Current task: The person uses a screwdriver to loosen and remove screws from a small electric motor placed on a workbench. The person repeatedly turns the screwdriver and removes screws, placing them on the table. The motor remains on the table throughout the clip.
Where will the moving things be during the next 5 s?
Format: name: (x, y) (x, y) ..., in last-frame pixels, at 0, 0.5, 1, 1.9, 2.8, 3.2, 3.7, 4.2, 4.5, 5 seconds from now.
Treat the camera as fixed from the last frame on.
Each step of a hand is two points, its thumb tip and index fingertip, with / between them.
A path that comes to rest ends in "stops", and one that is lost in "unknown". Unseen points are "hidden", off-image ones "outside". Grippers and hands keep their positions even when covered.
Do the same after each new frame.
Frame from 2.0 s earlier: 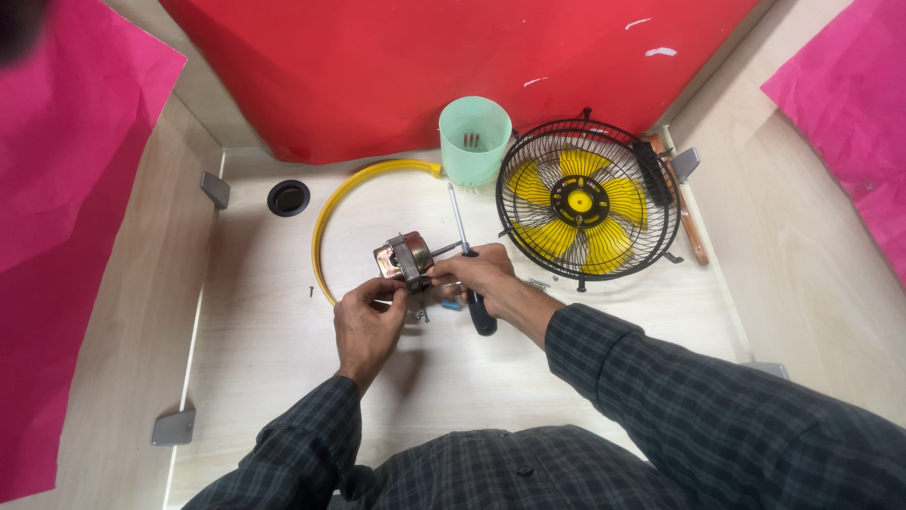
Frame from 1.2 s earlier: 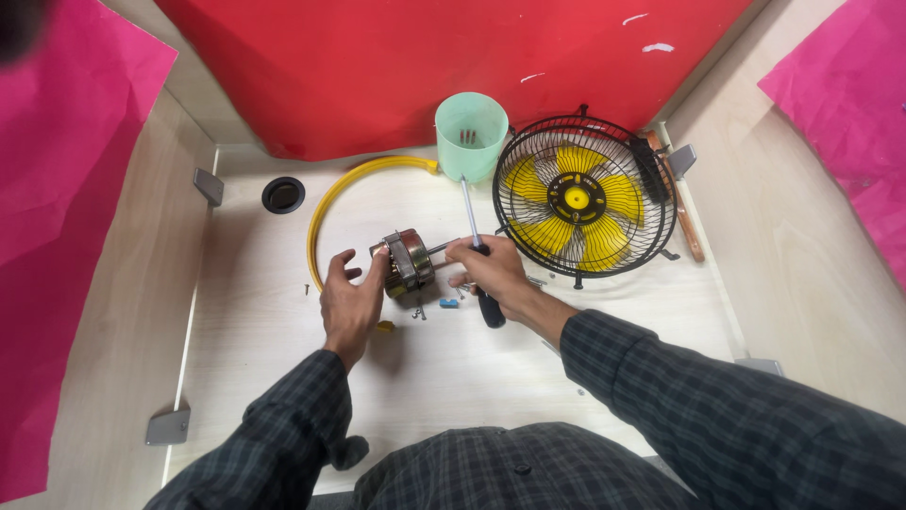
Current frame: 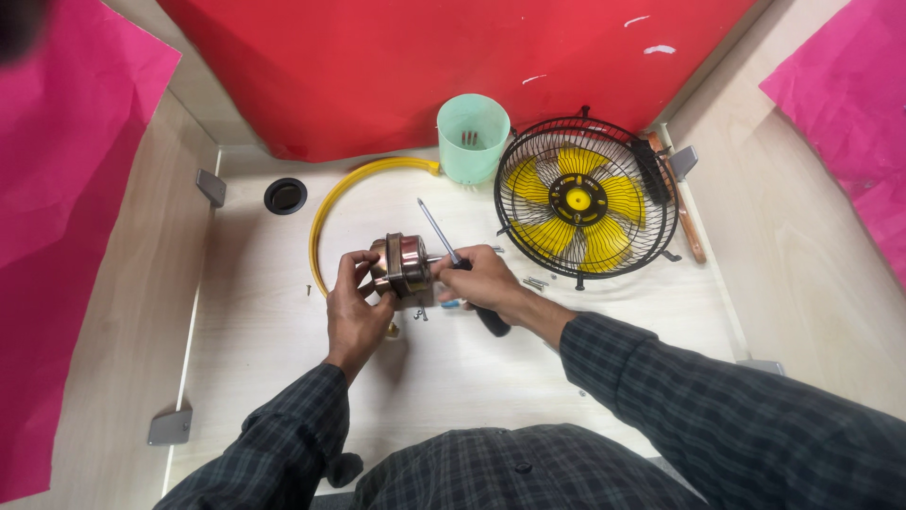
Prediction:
black-handled screwdriver: (462, 266) (479, 294) (484, 289) (483, 287) (489, 282) stops
left hand: (394, 295)/(377, 260) (394, 295)/(384, 280) (397, 297)/(392, 285) (398, 300)/(391, 284) (398, 295)/(383, 272) (399, 298)/(388, 271) (398, 298)/(389, 271) (397, 301)/(394, 283) (399, 300)/(396, 286) (398, 299)/(389, 275)
right hand: (443, 277)/(436, 277) (480, 305)/(479, 304) (488, 301)/(485, 292) (486, 296)/(483, 287) (508, 294)/(501, 279) (513, 295)/(490, 273) (505, 300)/(494, 286) (505, 294)/(498, 287) (515, 294)/(490, 287) (505, 301)/(495, 289)

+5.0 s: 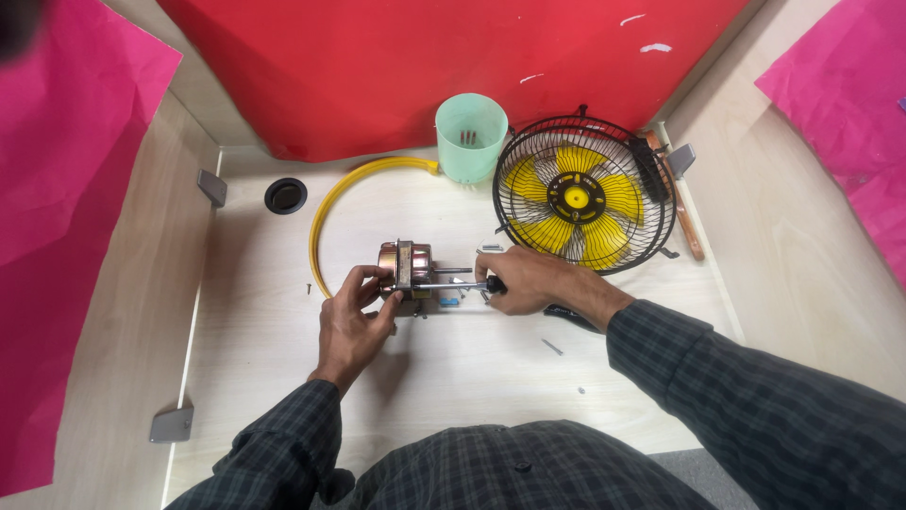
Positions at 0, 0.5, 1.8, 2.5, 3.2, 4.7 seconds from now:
black-handled screwdriver: (490, 285) (492, 283) (440, 266) (440, 266) (439, 265) (489, 284)
left hand: (396, 300)/(387, 276) (398, 301)/(390, 279) (396, 297)/(395, 293) stops
right hand: (504, 301)/(493, 288) (503, 293)/(503, 283) (417, 286)/(430, 292) (418, 285)/(430, 292) (418, 286)/(428, 292) (497, 300)/(489, 293)

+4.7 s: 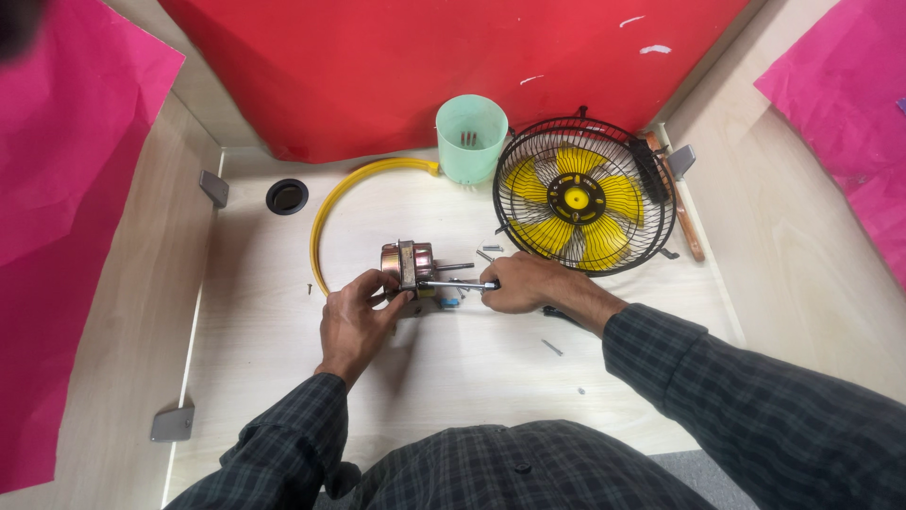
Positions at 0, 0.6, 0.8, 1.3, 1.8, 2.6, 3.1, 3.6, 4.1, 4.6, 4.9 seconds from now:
black-handled screwdriver: (491, 285) (491, 283) (493, 285) (495, 294) (493, 285) (494, 289) (491, 286) (494, 290) (493, 286) (463, 269) (444, 276)
right hand: (499, 301)/(491, 294) (507, 298)/(491, 292) (512, 296)/(494, 267) (517, 310)/(493, 295) (503, 300)/(500, 289) (513, 304)/(495, 302) (510, 300)/(496, 294) (509, 306)/(496, 289) (496, 306)/(489, 287) (437, 287)/(450, 293) (419, 289)/(433, 295)

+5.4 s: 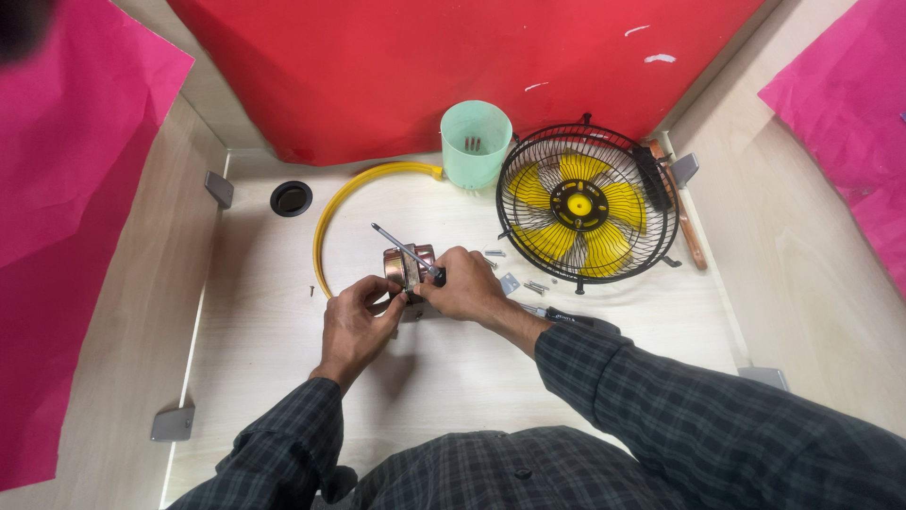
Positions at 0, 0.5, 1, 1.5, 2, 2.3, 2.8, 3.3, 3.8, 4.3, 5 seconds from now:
black-handled screwdriver: (436, 273) (435, 273) (436, 273) (434, 273) (435, 271) (451, 271) (499, 291) (497, 292) (493, 291) (496, 286) (497, 294)
left hand: (403, 300)/(400, 291) (401, 296)/(396, 296) (403, 295)/(397, 290) (398, 292)/(392, 295) (400, 294)/(394, 293) (399, 298)/(392, 293) (418, 300)/(393, 290) (413, 301)/(392, 287) (414, 301)/(393, 287) (414, 299)/(385, 274) (416, 301)/(382, 268)
right hand: (420, 290)/(432, 292) (420, 292)/(437, 285) (420, 292)/(435, 287) (419, 291)/(437, 285) (418, 291)/(439, 275) (431, 295)/(442, 295) (521, 307)/(489, 296) (522, 307)/(482, 291) (519, 309)/(478, 288) (522, 298)/(485, 267) (517, 308)/(491, 276)

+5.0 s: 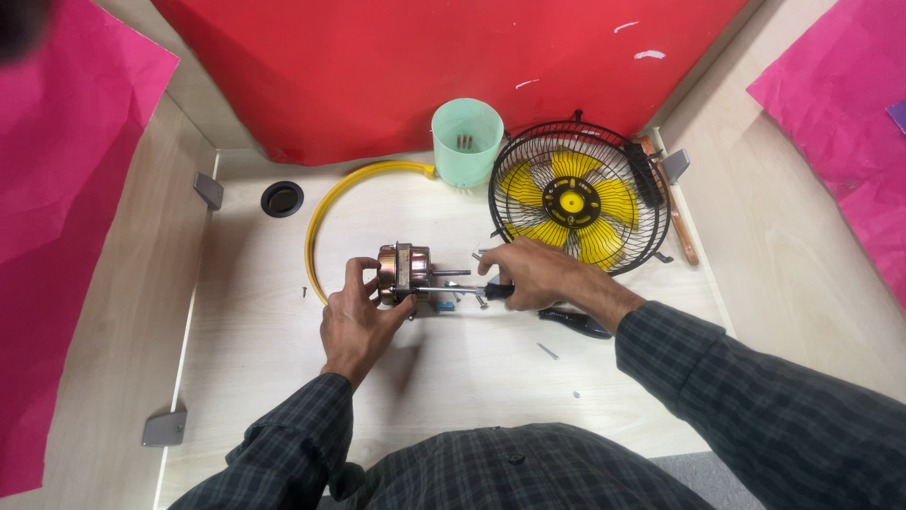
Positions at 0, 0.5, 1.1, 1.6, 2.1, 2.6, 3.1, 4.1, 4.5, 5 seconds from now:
black-handled screwdriver: (493, 290) (491, 285) (491, 287) (490, 285) (471, 269) (440, 268) (437, 270) stops
left hand: (412, 298)/(377, 266) (411, 299)/(377, 265) (412, 297)/(376, 264) (412, 297)/(378, 264) (412, 297)/(386, 274) (400, 299)/(391, 285) (401, 292)/(396, 289) (390, 285)/(389, 294) stops
right hand: (513, 304)/(487, 273) (505, 305)/(493, 290) (501, 303)/(492, 282) (508, 297)/(490, 280) (455, 285)/(464, 293) (420, 283)/(433, 286) (420, 283)/(433, 281) (420, 284)/(435, 293) stops

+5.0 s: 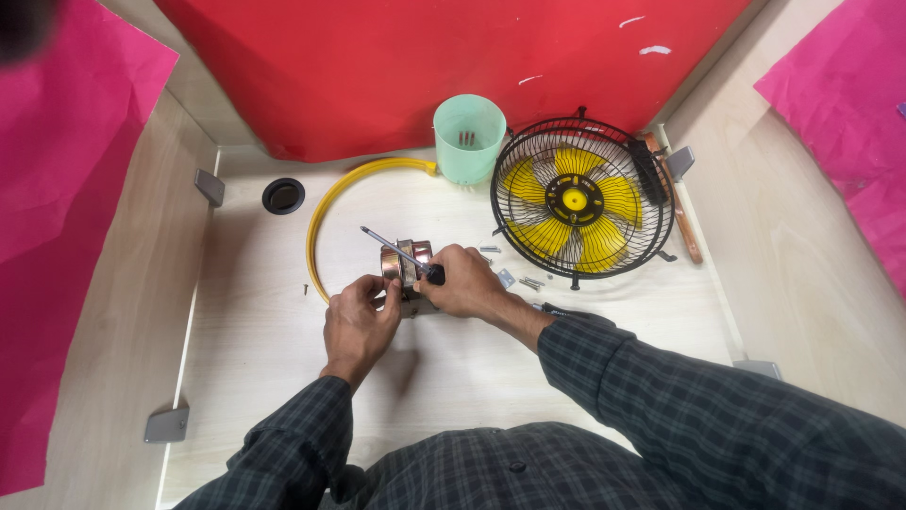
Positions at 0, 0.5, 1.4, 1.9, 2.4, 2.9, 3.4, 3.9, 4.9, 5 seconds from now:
black-handled screwdriver: (433, 272) (434, 272) (433, 273) (472, 259) (498, 276) stops
left hand: (395, 289)/(389, 290) (395, 286)/(388, 289) (397, 293)/(393, 290) (401, 292)/(392, 288) (413, 298)/(394, 288) stops
right hand: (420, 285)/(434, 292) (419, 285)/(434, 292) (418, 286)/(435, 289) (454, 283)/(455, 280) (497, 289)/(494, 287) (504, 294)/(496, 285) (501, 290)/(494, 280) stops

